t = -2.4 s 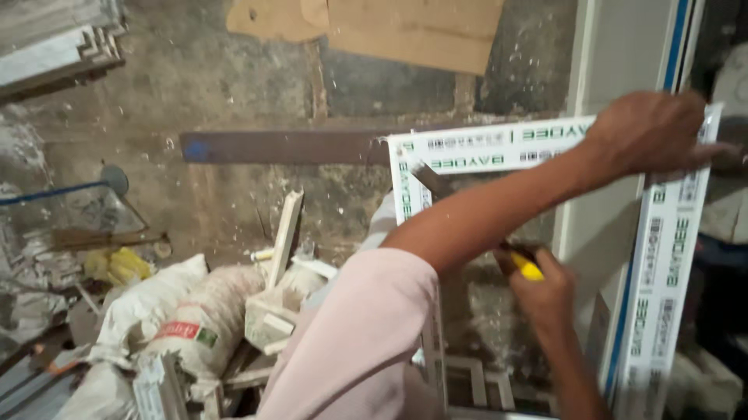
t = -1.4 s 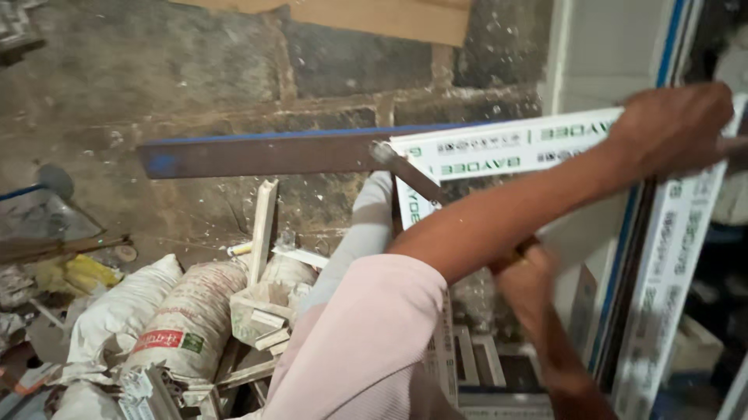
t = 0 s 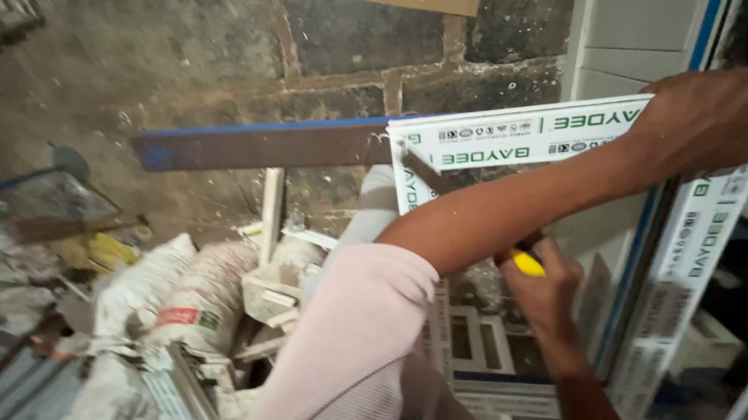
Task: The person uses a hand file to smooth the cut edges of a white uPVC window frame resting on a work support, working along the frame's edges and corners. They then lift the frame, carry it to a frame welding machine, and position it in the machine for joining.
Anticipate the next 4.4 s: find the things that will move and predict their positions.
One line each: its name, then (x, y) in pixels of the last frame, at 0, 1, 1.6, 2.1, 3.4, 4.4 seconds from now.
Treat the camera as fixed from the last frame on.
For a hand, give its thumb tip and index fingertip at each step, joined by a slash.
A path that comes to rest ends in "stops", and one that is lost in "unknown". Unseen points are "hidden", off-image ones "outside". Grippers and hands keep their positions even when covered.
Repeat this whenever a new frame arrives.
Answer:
white uPVC window frame: (549, 274) (548, 263) (546, 264) (557, 256) outside (139, 220)
yellow-handled hand file: (497, 239) (410, 178) (511, 245) (457, 197) (550, 358) (450, 254)
left hand: outside/(740, 109) outside/(739, 125) outside outside (471, 278)/(454, 249) (148, 196)/(121, 170)
right hand: (504, 249)/(527, 243) (474, 262)/(490, 255) (519, 258)/(536, 251) (494, 249)/(513, 244) (524, 370)/(514, 369) (429, 280)/(426, 268)

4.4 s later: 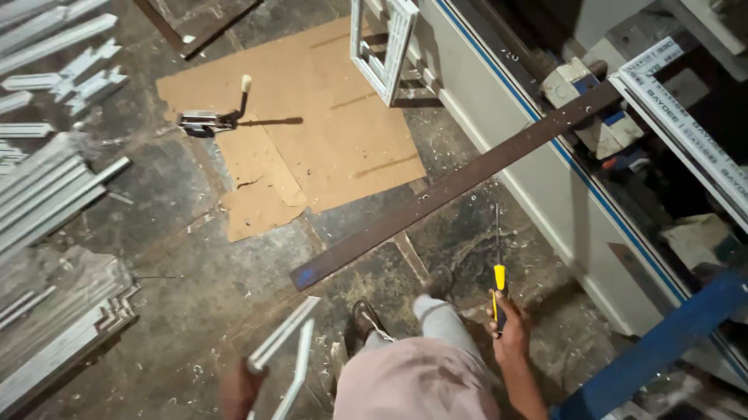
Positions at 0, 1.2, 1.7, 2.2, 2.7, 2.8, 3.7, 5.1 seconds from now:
white uPVC window frame: (278, 367) (349, 84) (382, 30) hidden hidden hidden (401, 39) (401, 39)
white uPVC window frame: (707, 123) (707, 123) (707, 123) (707, 123) (707, 123) (707, 123) (725, 112) outside
yellow-handled hand file: (499, 271) (581, 239) (571, 207) (559, 165) outside outside hidden outside
left hand: (273, 359)/(249, 350) (331, 63)/(321, 66) (397, 23)/(375, 27) (482, 65)/(468, 61) (494, 131)/(483, 133) (478, 142)/(469, 146) (456, 167)/(447, 178) (458, 166)/(445, 177)
right hand: (500, 297)/(493, 294) (575, 240)/(578, 246) (572, 215)/(578, 223) (592, 197)/(621, 183) outside outside (663, 205)/(714, 179) (703, 184)/outside

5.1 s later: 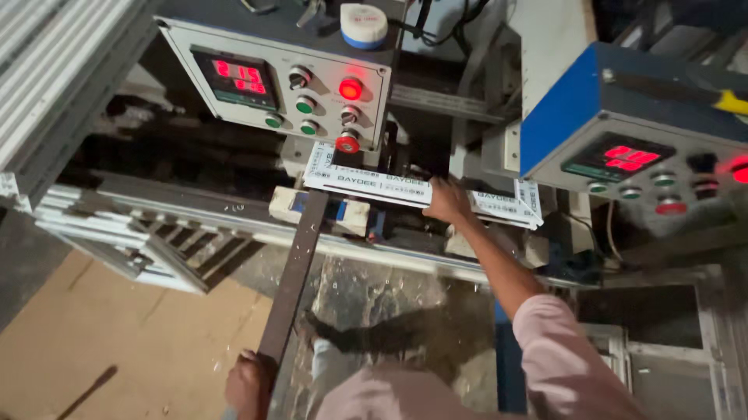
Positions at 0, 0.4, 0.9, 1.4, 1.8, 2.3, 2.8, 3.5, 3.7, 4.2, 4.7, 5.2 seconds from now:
white uPVC window frame: (432, 157) (426, 162) (433, 155) (430, 157) (432, 158) (429, 146) (431, 142) (433, 136) (430, 146) (409, 243) (412, 270) (407, 274)
left hand: (250, 347)/(250, 361) (254, 348)/(253, 361) (246, 343)/(251, 352) (276, 332)/(270, 325) (381, 212)/(398, 217) (386, 190)/(390, 192) (389, 193)/(392, 190) (388, 193)/(390, 189) (382, 194)/(385, 190) (363, 310)/(366, 299) (376, 352)/(384, 353) (318, 224)/(296, 233)
right hand: (422, 211)/(431, 176) (416, 216)/(421, 187) (413, 215)/(422, 168) (421, 211)/(436, 188) (469, 229)/(454, 217) (477, 205)/(459, 186) (476, 206)/(463, 194) (485, 201)/(470, 187) (476, 197)/(460, 184) (453, 350)/(444, 353) (508, 295)/(530, 283) (523, 238)/(523, 253)

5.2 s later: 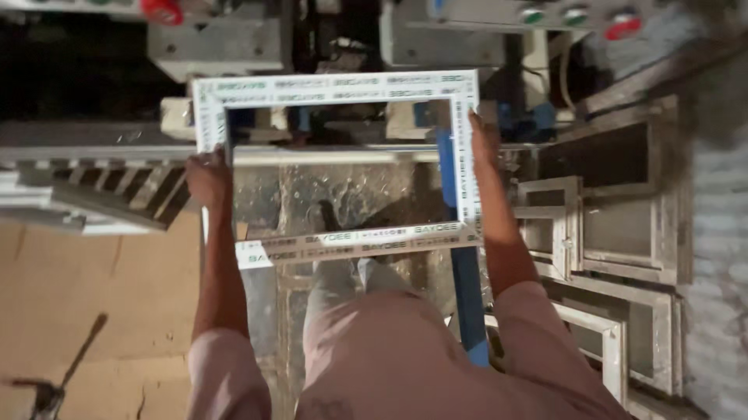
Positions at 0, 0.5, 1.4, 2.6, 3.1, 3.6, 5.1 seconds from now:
white uPVC window frame: (341, 167) (354, 240) (335, 246) (337, 238) (341, 239) (352, 237) (352, 237)
white and blue tape measure: hidden hidden hidden hidden hidden (320, 81) (515, 261)
left hand: (214, 128)/(193, 144) (170, 279)/(198, 257) (264, 348)/(235, 345) (277, 329)/(257, 329) (276, 374)/(287, 352) (297, 396)/(295, 389) (371, 128)/(372, 121)
right hand: (467, 98)/(470, 115) (532, 216)/(519, 193) (413, 188)/(414, 161) (410, 155)/(424, 124) unknown

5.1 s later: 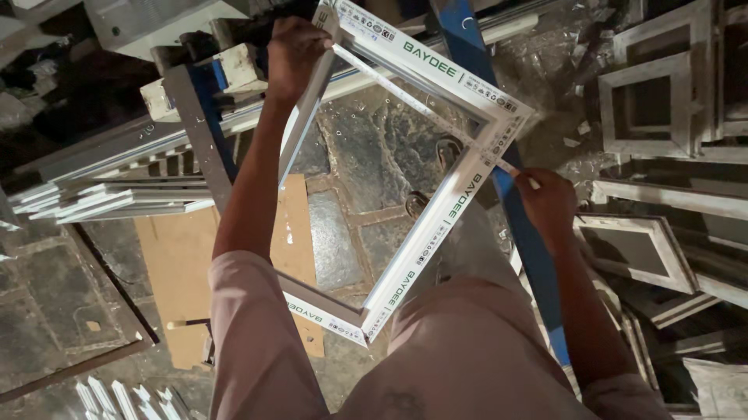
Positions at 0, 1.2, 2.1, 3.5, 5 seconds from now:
white and blue tape measure: (538, 189) (557, 162) (553, 167) (548, 173) (546, 175)
left hand: (337, 38)/(334, 29) (340, 30)/(347, 24) (327, 36)/(336, 36) (308, 47)/(319, 50) (310, 45)/(322, 47)
right hand: (514, 173)/(521, 177) (534, 150)/(542, 152) (531, 153)/(541, 156) (529, 170)/(540, 174) (528, 169)/(538, 176)

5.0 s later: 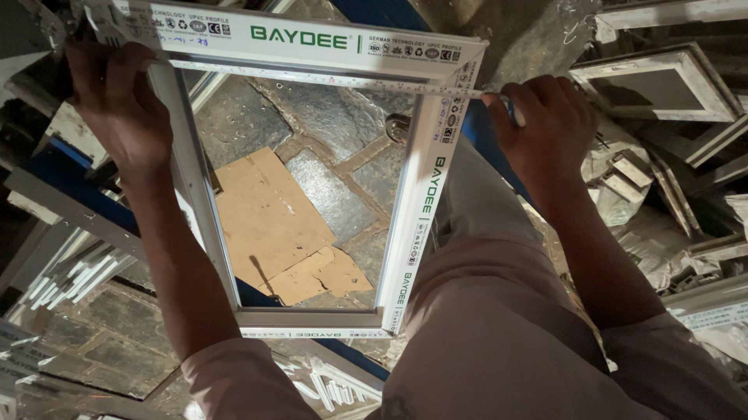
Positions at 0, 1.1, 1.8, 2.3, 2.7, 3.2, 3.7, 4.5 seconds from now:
white and blue tape measure: (518, 110) (514, 107) (514, 101) (507, 288) (450, 320) (441, 306) (444, 313) (444, 320)
left hand: (132, 58)/(147, 57) (133, 59)/(145, 56) (130, 54)/(144, 45) (254, 231)/(256, 221) (223, 279)/(237, 268) (217, 286)/(229, 271) (220, 283)/(225, 280) (222, 289)/(228, 285)
right hand: (493, 99)/(510, 102) (489, 97)/(505, 100) (490, 90)/(505, 91) (525, 237)/(535, 230) (441, 292)/(448, 280) (434, 274)/(441, 264) (431, 288)/(439, 283) (431, 298)/(440, 291)

